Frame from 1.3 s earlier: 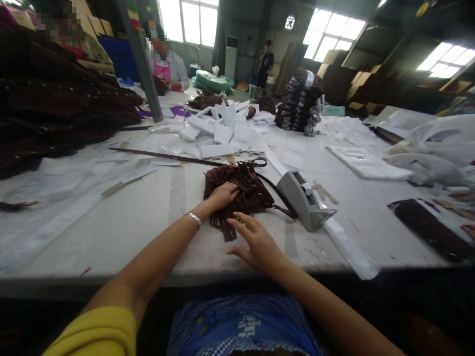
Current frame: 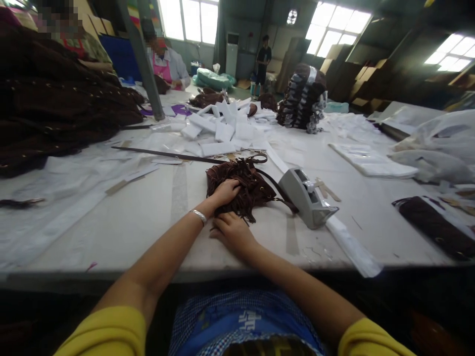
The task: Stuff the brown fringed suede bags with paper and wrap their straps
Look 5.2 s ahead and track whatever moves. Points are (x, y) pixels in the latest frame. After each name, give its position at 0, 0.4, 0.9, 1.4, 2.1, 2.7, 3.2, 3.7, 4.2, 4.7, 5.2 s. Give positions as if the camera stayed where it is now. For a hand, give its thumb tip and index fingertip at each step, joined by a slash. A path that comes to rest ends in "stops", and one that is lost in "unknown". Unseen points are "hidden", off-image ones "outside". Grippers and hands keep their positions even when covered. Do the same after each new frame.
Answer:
brown fringed suede bag: (240, 189) (240, 188) (241, 188) (239, 187) (240, 188) (240, 187) (239, 188) (240, 188) (246, 197) (244, 192) (245, 191)
right hand: (211, 236)/(215, 224) (224, 285)/(226, 295) (208, 222)/(210, 216) (217, 296)/(217, 311) (241, 253)/(234, 256) (245, 217)/(245, 218) (247, 249)/(244, 239) (227, 242)/(230, 249) (238, 283)/(240, 299) (248, 263)/(239, 249) (226, 236)/(224, 241)

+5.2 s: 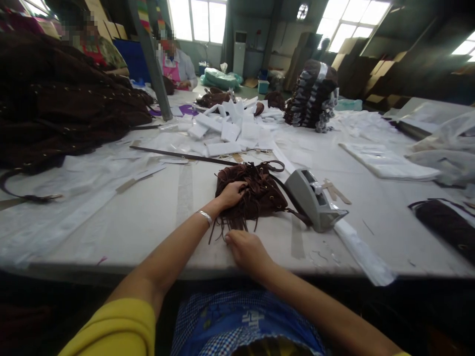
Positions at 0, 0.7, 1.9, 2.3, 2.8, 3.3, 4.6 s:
brown fringed suede bag: (250, 192) (251, 191) (254, 192) (254, 194) (254, 191) (256, 200) (256, 199)
left hand: (248, 191)/(252, 192) (247, 189)/(252, 187) (246, 190)/(254, 188) (246, 193)/(254, 192) (253, 181)/(255, 183) (252, 179)/(258, 181) (265, 207)/(260, 189)
right hand: (230, 236)/(228, 241) (225, 225)/(228, 226) (244, 247)/(247, 257) (247, 279)/(242, 285) (238, 225)/(237, 214) (246, 252)/(243, 256) (261, 276)/(244, 267)

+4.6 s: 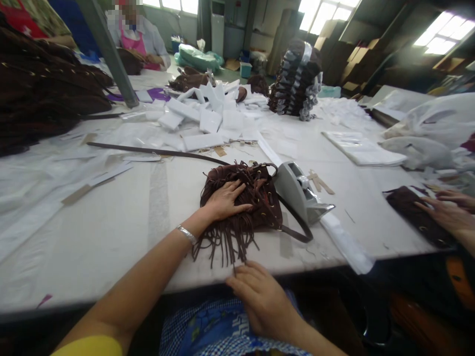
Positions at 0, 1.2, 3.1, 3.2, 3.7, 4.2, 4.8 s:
brown fringed suede bag: (241, 201) (239, 196) (237, 191) (237, 188) (239, 193) (241, 199) (239, 200)
left hand: (251, 207)/(245, 186) (246, 195)/(240, 181) (238, 179)/(236, 171) (238, 179)/(236, 171) (238, 181)/(236, 173) (241, 186)/(243, 178) (242, 187)/(243, 176)
right hand: (249, 291)/(229, 283) (237, 254)/(236, 255) unknown

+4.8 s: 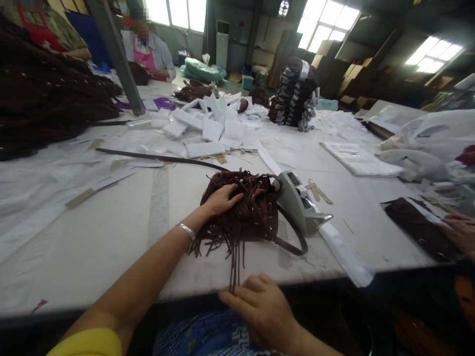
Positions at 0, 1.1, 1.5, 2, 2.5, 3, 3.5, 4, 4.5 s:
brown fringed suede bag: (239, 208) (238, 218) (232, 207) (235, 209) (241, 210) stops
left hand: (242, 194)/(243, 184) (225, 219)/(227, 212) (243, 227)/(243, 219) (244, 285)/(248, 285) (239, 267)/(246, 267) (256, 246)/(251, 233) (240, 241)/(235, 239) (228, 235)/(224, 234) (241, 246)/(233, 233)
right hand: (239, 305)/(222, 296) (262, 214)/(262, 209) (265, 203)/(252, 210) (265, 203)/(251, 209) (256, 263)/(246, 253) (262, 241)/(250, 243) (265, 237)/(261, 229) (264, 233)/(260, 228) (252, 238)/(248, 235)

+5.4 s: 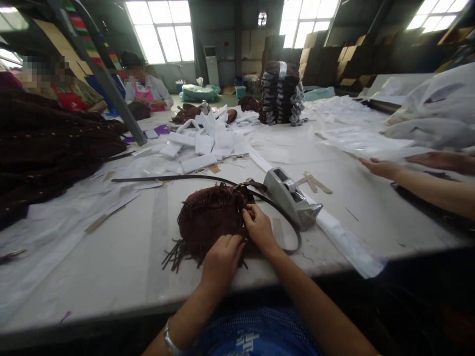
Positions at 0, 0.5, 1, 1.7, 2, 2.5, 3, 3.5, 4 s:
left hand: (240, 245)/(241, 243) (228, 295)/(229, 294) (249, 322)/(263, 320) (243, 253)/(249, 248) (247, 278)/(251, 283) (242, 281)/(246, 272) (263, 278)/(264, 282) outside (222, 266)/(230, 261)

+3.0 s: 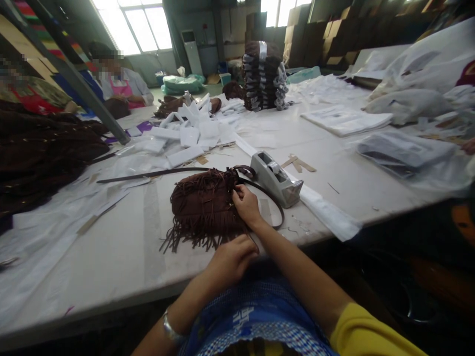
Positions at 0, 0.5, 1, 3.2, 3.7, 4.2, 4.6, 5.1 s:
left hand: (251, 251)/(252, 254) (265, 315)/(264, 315) (214, 247)/(221, 242) unknown

